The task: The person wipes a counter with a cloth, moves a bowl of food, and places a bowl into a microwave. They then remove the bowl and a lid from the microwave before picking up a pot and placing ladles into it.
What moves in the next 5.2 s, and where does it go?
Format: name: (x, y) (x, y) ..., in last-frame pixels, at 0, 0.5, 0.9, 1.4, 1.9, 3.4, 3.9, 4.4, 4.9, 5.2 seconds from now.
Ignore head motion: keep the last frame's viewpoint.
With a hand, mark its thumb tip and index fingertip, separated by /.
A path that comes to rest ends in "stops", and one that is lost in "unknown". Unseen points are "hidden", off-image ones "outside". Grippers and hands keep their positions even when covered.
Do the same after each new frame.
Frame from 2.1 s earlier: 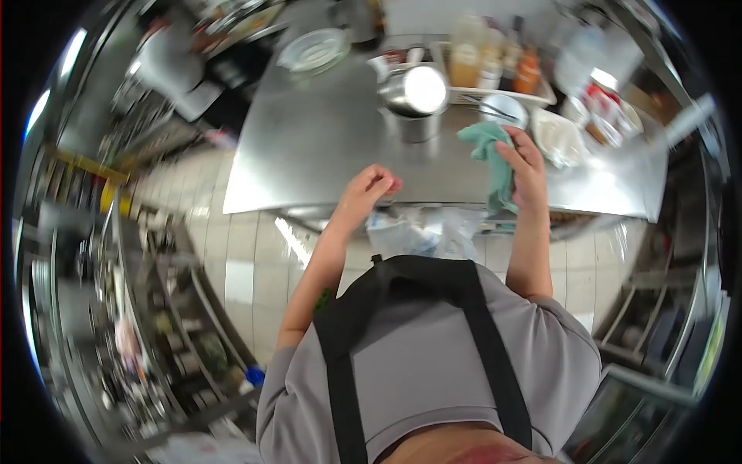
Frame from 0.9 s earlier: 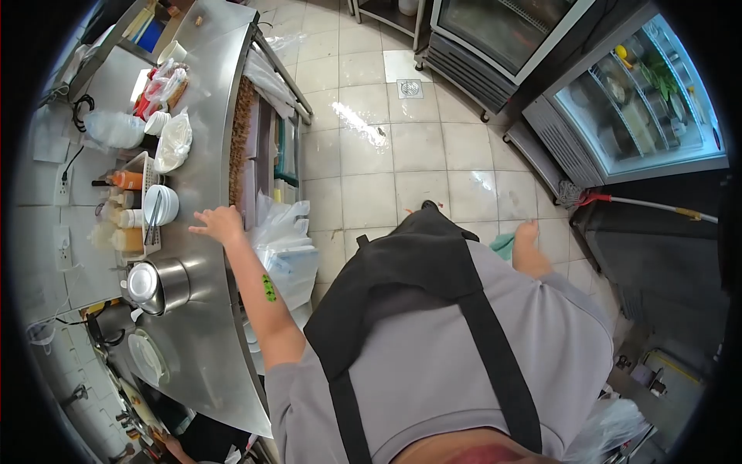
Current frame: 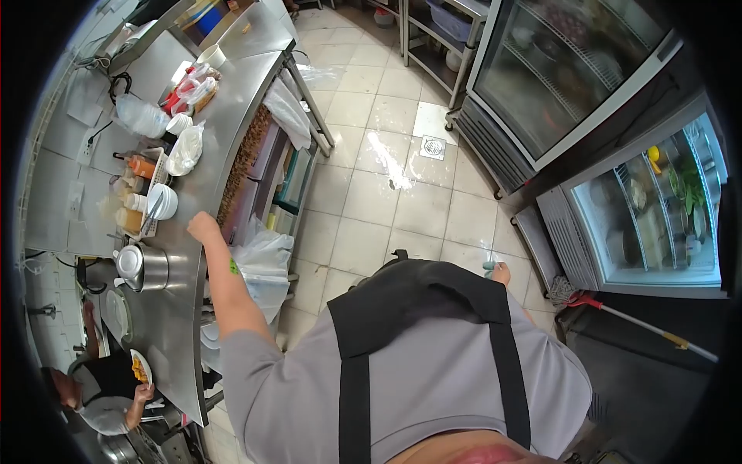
green cleaning cloth: (489, 267) (483, 270) (477, 267) (483, 267) (474, 269) (479, 274) stops

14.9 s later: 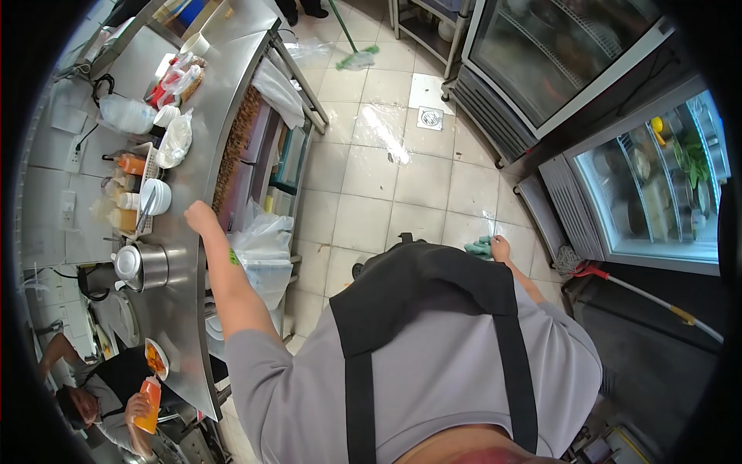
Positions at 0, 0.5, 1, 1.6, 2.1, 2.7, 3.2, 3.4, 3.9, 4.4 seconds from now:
green cleaning cloth: (479, 247) (478, 247) (479, 249) (459, 245) (362, 200) (235, 234) (178, 220) (183, 220) (197, 209) (189, 219)
white bowl of orange food: (155, 360) (155, 360) (155, 360) (155, 360) (155, 360) (155, 360) (155, 360) (155, 360) (155, 360) (162, 321)
left hand: (199, 207)/(202, 210) (199, 207)/(202, 210) (199, 208)/(202, 211) (201, 216)/(200, 218) (294, 337)/(292, 336) (242, 305)/(239, 296) (148, 240)/(146, 237) (143, 249)/(134, 251) (167, 340)/(169, 340) (166, 337)/(170, 334)
right hand: (491, 238)/(493, 238) (490, 239)/(491, 239) (487, 243)/(488, 242) (461, 232)/(463, 231) (347, 182)/(350, 181) (190, 232)/(189, 229) (154, 188)/(152, 187) (165, 192)/(160, 193) (184, 211)/(172, 210) (159, 217)/(155, 216)

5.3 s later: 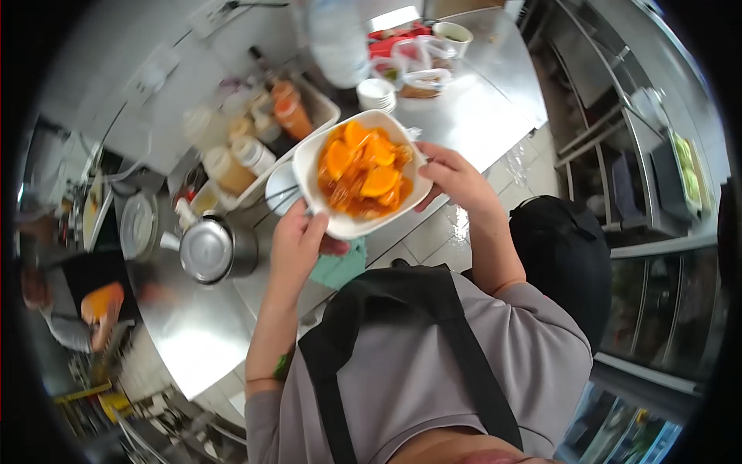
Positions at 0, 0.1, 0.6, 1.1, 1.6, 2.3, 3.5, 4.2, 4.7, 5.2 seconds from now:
white bowl of orange food: (362, 173) (397, 150) (493, 80) (484, 70) (479, 72) (479, 72) (479, 72) hidden hidden hidden
left hand: (326, 215)/(327, 195) (354, 186)/(348, 168) (332, 197)/(335, 182) (288, 236)/(289, 219) (210, 363)/(207, 345) (212, 461)/(208, 454) (157, 416)/(158, 409) (111, 338)/(115, 328) (115, 315)/(120, 307) (108, 308)/(113, 302)
right hand: (423, 171)/(405, 153) (455, 157)/(438, 140) (511, 94)/(511, 94) (504, 78)/(510, 83) (257, 293)/(251, 292) (191, 310)/(193, 298) (163, 301)/(166, 299) (181, 316)/(181, 312) (165, 325)/(164, 318) (162, 315)/(166, 311)

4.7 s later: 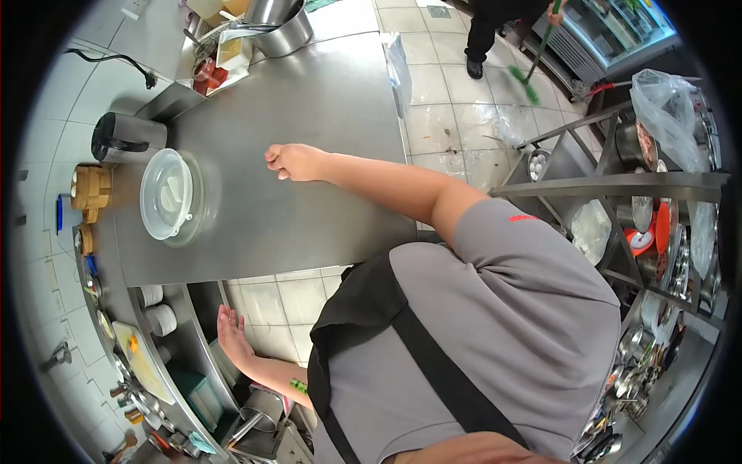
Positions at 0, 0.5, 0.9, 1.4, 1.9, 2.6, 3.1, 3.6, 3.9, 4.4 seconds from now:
steel pot with ladles: (262, 409) (262, 409) (262, 409) (262, 409) (262, 409) (261, 399) (200, 433) (190, 428) (182, 415) (179, 418)
left hand: (220, 317)/(220, 307) (215, 352)/(216, 343) (240, 386)/(242, 380) (271, 405)/(275, 404) (278, 428)/(283, 426) (268, 421)/(271, 419) outside outside/(194, 462) outside outside
right hand: (281, 177)/(273, 172) (266, 168)/(267, 161) (190, 230)/(190, 223) (161, 337)/(161, 336) (235, 408)/(234, 402) (251, 396)/(249, 392) (182, 428)/(179, 421) (168, 426)/(170, 422) (165, 426)/(166, 421) (164, 434)/(165, 427)

